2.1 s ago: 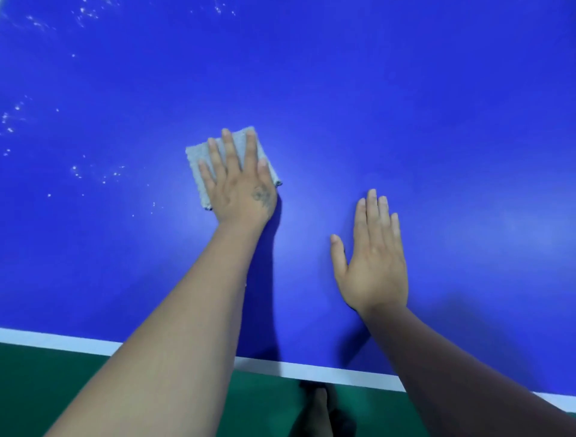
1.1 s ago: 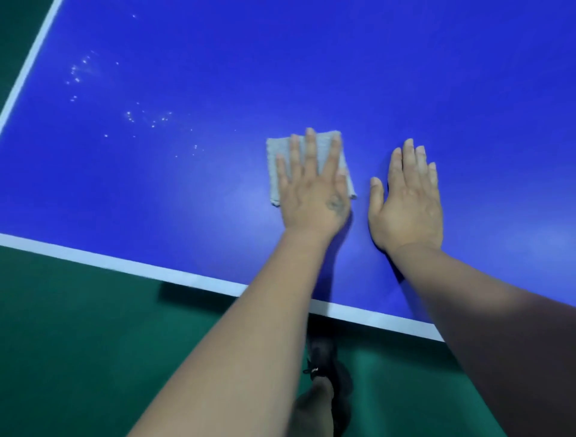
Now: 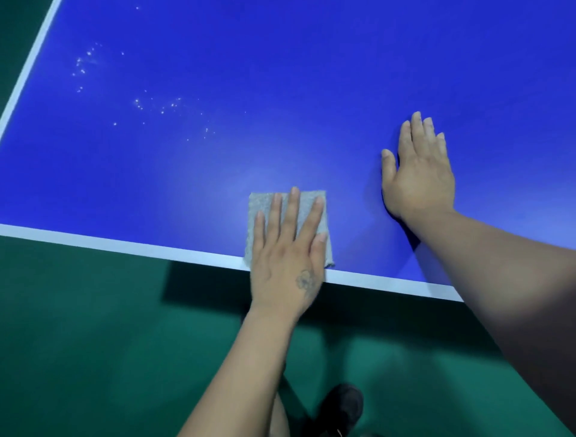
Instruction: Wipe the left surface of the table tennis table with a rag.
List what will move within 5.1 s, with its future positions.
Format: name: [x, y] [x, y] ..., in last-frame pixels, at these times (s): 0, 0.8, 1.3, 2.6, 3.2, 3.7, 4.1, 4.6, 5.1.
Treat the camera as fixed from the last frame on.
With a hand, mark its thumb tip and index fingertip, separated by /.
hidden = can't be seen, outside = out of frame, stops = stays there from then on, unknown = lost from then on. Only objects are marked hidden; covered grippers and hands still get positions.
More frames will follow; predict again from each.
light gray square rag: [288, 229] [211, 206] [212, 110] [210, 125] [248, 57] [208, 29] [259, 22] outside [243, 21]
left hand: [315, 235]/[312, 201] [236, 215]/[234, 181] [234, 106]/[225, 82] [230, 134]/[234, 106] [270, 60]/[271, 36] [230, 24]/[220, 6] [279, 23]/[284, 2] outside [263, 26]/[263, 5]
right hand: [390, 151]/[415, 123] [285, 139]/[307, 113] [290, 141]/[309, 114] [301, 143]/[308, 117] [298, 39]/[318, 21] [299, 40]/[320, 22] [304, 41]/[321, 24] [304, 44]/[320, 24] [327, 10]/[331, 1]

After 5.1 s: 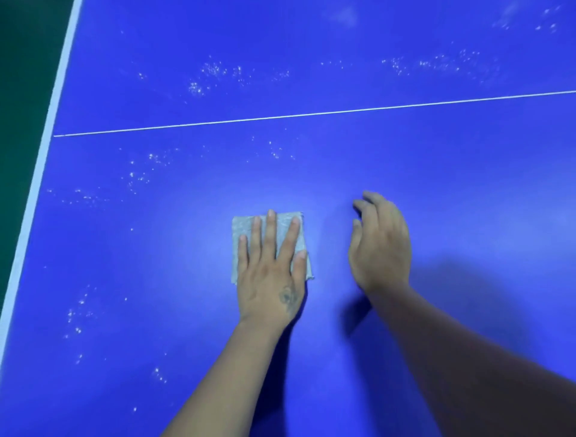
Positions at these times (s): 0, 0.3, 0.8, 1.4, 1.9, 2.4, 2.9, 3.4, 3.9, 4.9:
light gray square rag: [270, 248] [238, 188] [291, 197] [332, 133] [221, 166] [275, 186] [198, 181] [249, 217] [206, 145] [233, 216]
left hand: [296, 254]/[289, 220] [262, 178]/[239, 158] [315, 204]/[310, 175] [354, 137]/[354, 112] [242, 162]/[233, 138] [298, 193]/[296, 165] [216, 176]/[204, 150] [271, 223]/[269, 193] [225, 140]/[217, 116] [255, 222]/[252, 192]
right hand: [365, 223]/[365, 205] [355, 208]/[375, 182] [355, 208]/[375, 180] [359, 210]/[374, 182] [360, 209]/[374, 183] [360, 208]/[375, 184] [295, 223]/[318, 193] [305, 222]/[316, 193] stops

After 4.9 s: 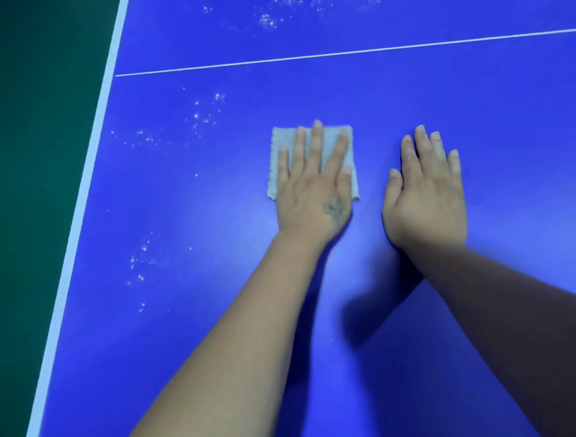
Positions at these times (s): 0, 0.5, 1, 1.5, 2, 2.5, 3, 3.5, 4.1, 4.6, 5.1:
light gray square rag: [312, 162] [236, 239] [292, 308] [257, 227] [231, 329] [298, 322] [204, 335] outside outside outside outside
left hand: [341, 169]/[337, 135] [262, 234]/[248, 199] [320, 320]/[319, 277] [286, 227]/[275, 191] [258, 335]/[253, 291] [327, 335]/[325, 290] [231, 335]/[220, 290] outside outside/[295, 399] outside/[162, 415] outside
right hand: [399, 171]/[415, 137] [378, 215]/[406, 175] [374, 270]/[398, 231] [374, 269]/[397, 231] [375, 269]/[400, 230] [372, 272]/[399, 232] [347, 365]/[373, 319] [345, 387]/[364, 341] [342, 389]/[362, 342] [341, 389]/[364, 341] [337, 396]/[360, 345]

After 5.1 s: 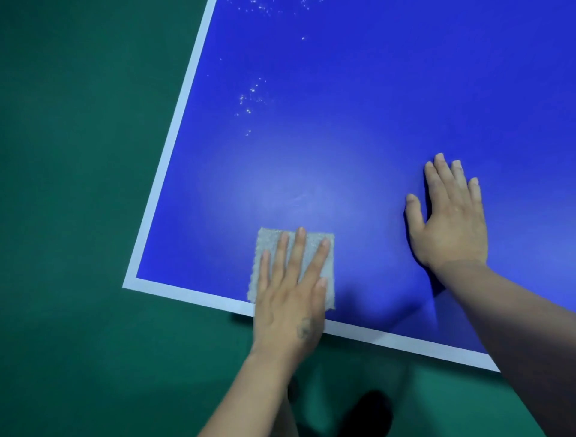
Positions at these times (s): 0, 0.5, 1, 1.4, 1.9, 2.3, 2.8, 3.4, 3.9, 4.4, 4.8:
light gray square rag: [293, 268] [270, 209] [219, 168] [249, 181] [225, 113] [251, 144] [262, 90] [246, 80] [279, 73] [302, 23] [276, 36]
left hand: [313, 277]/[316, 240] [292, 219]/[296, 185] [239, 167]/[231, 138] [268, 194]/[276, 161] [247, 109]/[236, 84] [270, 153]/[275, 124] [286, 89]/[281, 61] [270, 74]/[258, 52] [298, 85]/[303, 55] [324, 24]/outside [298, 40]/[292, 15]
right hand: [415, 196]/[436, 165] [338, 164]/[364, 139] [325, 141]/[354, 119] [328, 141]/[354, 119] [326, 140]/[356, 119] [329, 140]/[356, 120] [328, 140]/[355, 119] [346, 80]/[373, 67] [351, 49]/[383, 29] [350, 51]/[381, 32] [355, 53]/[382, 34]

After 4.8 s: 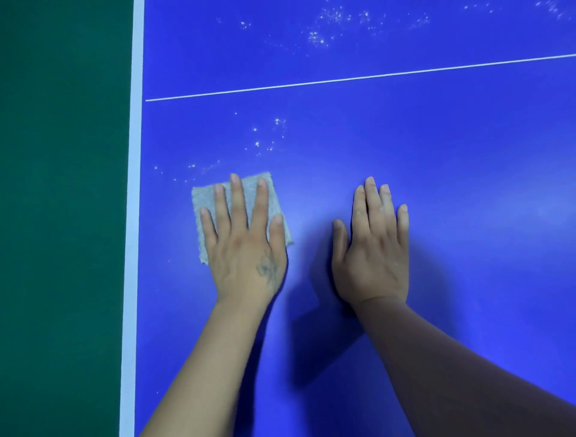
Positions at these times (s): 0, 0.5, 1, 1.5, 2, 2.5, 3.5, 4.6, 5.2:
light gray square rag: [239, 217] [292, 143] [238, 139] [281, 169] [251, 112] [222, 252] [160, 190] [197, 126] [155, 207]
left hand: [270, 218]/[253, 183] [322, 148]/[314, 115] [267, 132]/[249, 102] [309, 180]/[308, 148] [280, 111]/[271, 82] [252, 255]/[241, 217] [187, 180]/[169, 153] [226, 124]/[217, 95] [184, 203]/[170, 171]
right hand: [345, 221]/[370, 189] [345, 221]/[370, 189] [344, 221]/[369, 189] [345, 222]/[369, 189] [344, 221]/[368, 190] [330, 214]/[352, 186] [298, 210]/[322, 180] stops

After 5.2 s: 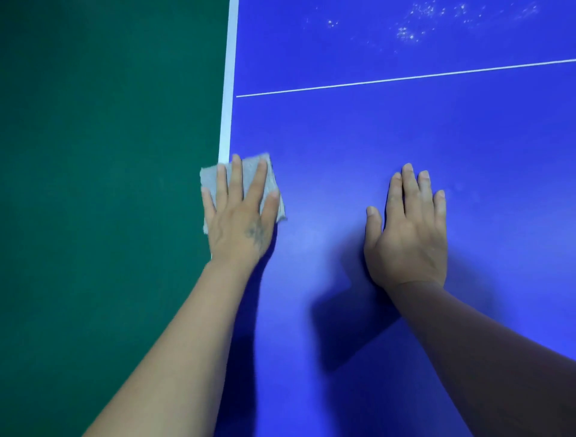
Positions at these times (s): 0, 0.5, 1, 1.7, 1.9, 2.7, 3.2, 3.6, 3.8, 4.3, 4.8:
light gray square rag: [241, 194] [267, 281] [297, 270] [268, 309] [279, 379] outside [244, 384] outside outside outside outside
left hand: [268, 191]/[257, 162] [294, 290]/[290, 251] [329, 279]/[320, 239] [299, 311]/[286, 270] [311, 391]/[302, 346] outside/[290, 419] [274, 386]/[260, 343] outside outside/[219, 436] outside outside
right hand: [380, 207]/[408, 176] [378, 209]/[405, 180] [370, 330]/[374, 294] [366, 341]/[377, 307] [365, 338]/[377, 305] [367, 339]/[378, 307] [366, 340]/[376, 309] [367, 343]/[375, 314] [367, 348]/[376, 321] [360, 360]/[377, 320] outside

